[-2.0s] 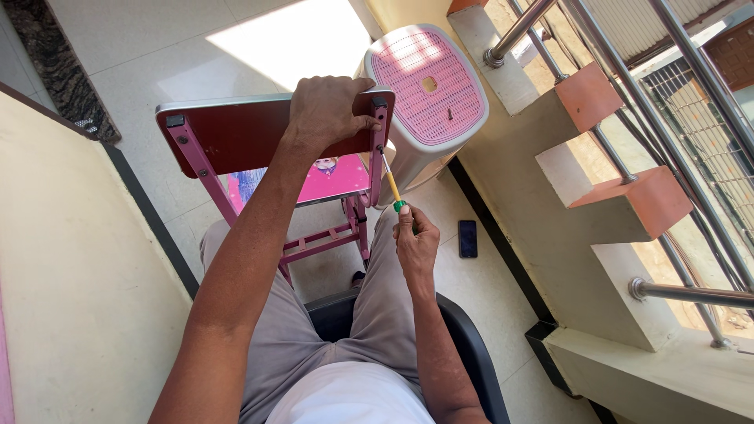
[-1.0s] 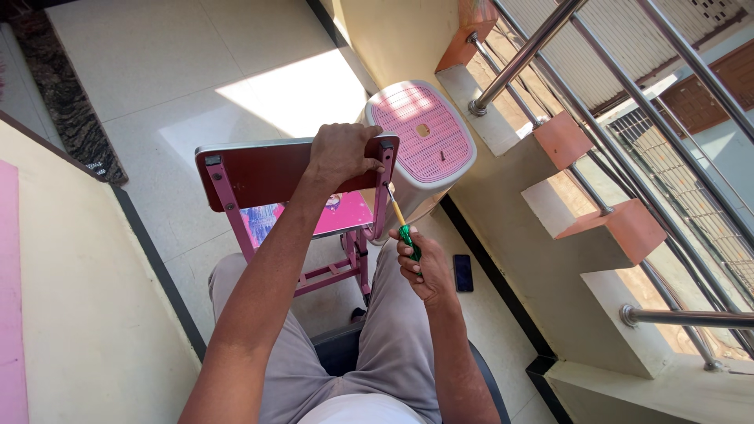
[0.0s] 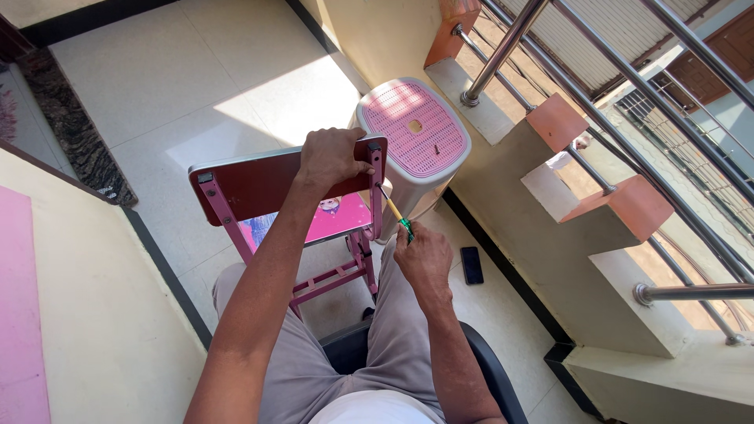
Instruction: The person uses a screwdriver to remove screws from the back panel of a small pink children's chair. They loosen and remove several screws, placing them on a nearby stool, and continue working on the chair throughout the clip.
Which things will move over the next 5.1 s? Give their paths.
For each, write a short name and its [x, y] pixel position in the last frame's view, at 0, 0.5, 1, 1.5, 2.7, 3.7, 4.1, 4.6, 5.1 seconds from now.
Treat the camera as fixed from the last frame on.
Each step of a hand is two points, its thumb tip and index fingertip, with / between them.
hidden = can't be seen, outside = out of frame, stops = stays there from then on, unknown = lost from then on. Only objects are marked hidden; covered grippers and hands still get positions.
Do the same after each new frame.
left hand: [375, 178]/[362, 148] [357, 200]/[340, 196] [351, 179]/[361, 183] [348, 179]/[358, 176] [354, 178]/[361, 179] [357, 181]/[365, 181] [358, 180]/[366, 183] [358, 181]/[366, 183] [365, 183]/[366, 182]
right hand: [399, 226]/[406, 231] [400, 228]/[405, 233] [395, 227]/[402, 222] [400, 239]/[407, 236] [396, 220]/[390, 233] [399, 235]/[398, 219] [393, 228]/[399, 213] [393, 229]/[400, 208] [415, 223]/[400, 219]

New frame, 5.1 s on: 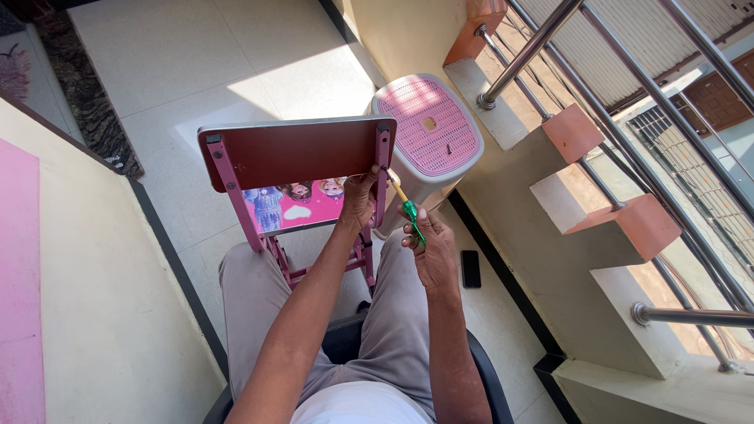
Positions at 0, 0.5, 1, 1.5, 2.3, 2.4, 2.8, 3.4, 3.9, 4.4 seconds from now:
right hand: [424, 211]/[409, 207] [401, 219]/[407, 202] [392, 219]/[408, 205] [403, 215]/[408, 204] [416, 214]/[407, 207] [421, 214]/[407, 209] [401, 212]/[406, 199] [392, 211]/[404, 192] stops

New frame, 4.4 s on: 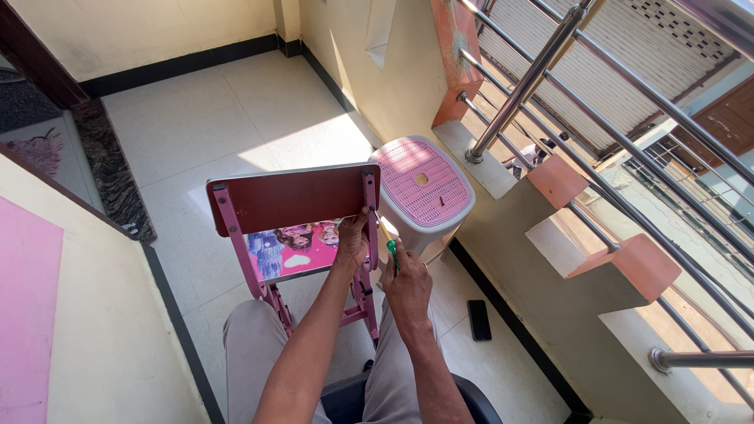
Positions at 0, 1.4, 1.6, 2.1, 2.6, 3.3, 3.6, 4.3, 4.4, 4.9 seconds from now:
right hand: [389, 258]/[396, 240] [399, 256]/[388, 253] [392, 259]/[399, 244] [408, 252]/[388, 251] [388, 260]/[395, 247] [395, 259]/[391, 245] [389, 265]/[396, 242] [391, 257]/[383, 257] [389, 259]/[394, 244] [385, 259]/[391, 250]

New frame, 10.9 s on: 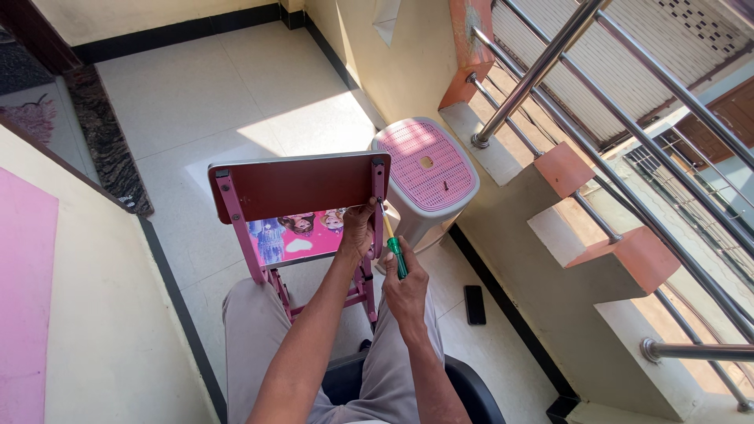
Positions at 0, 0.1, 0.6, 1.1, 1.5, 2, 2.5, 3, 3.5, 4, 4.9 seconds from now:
right hand: [390, 254]/[401, 237] [386, 257]/[398, 235] [381, 260]/[395, 239] [391, 252]/[400, 240] [392, 257]/[393, 238] [406, 246]/[389, 250] [395, 255]/[404, 239] [399, 256]/[397, 244] [392, 261]/[401, 242] [392, 252]/[407, 245] [399, 256]/[406, 244]

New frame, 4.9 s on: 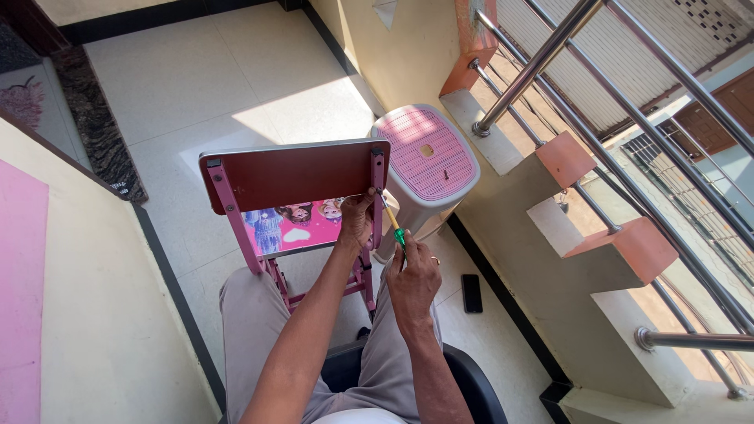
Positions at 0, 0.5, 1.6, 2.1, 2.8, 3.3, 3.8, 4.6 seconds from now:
green-handled screwdriver: [397, 230] [401, 231] [401, 236] [408, 191] [403, 184] [439, 199] [473, 172] [485, 161]
small dark screw: [381, 193] [382, 192] [382, 190] [382, 192] [382, 191] [417, 196] [455, 172] [461, 165]
right hand: [398, 246]/[406, 235] [403, 248]/[410, 234] [400, 254]/[410, 243] [384, 194]/[388, 203] [384, 187]/[386, 199] [421, 202]/[422, 209] [461, 176]/[462, 183] [475, 158]/[463, 171]

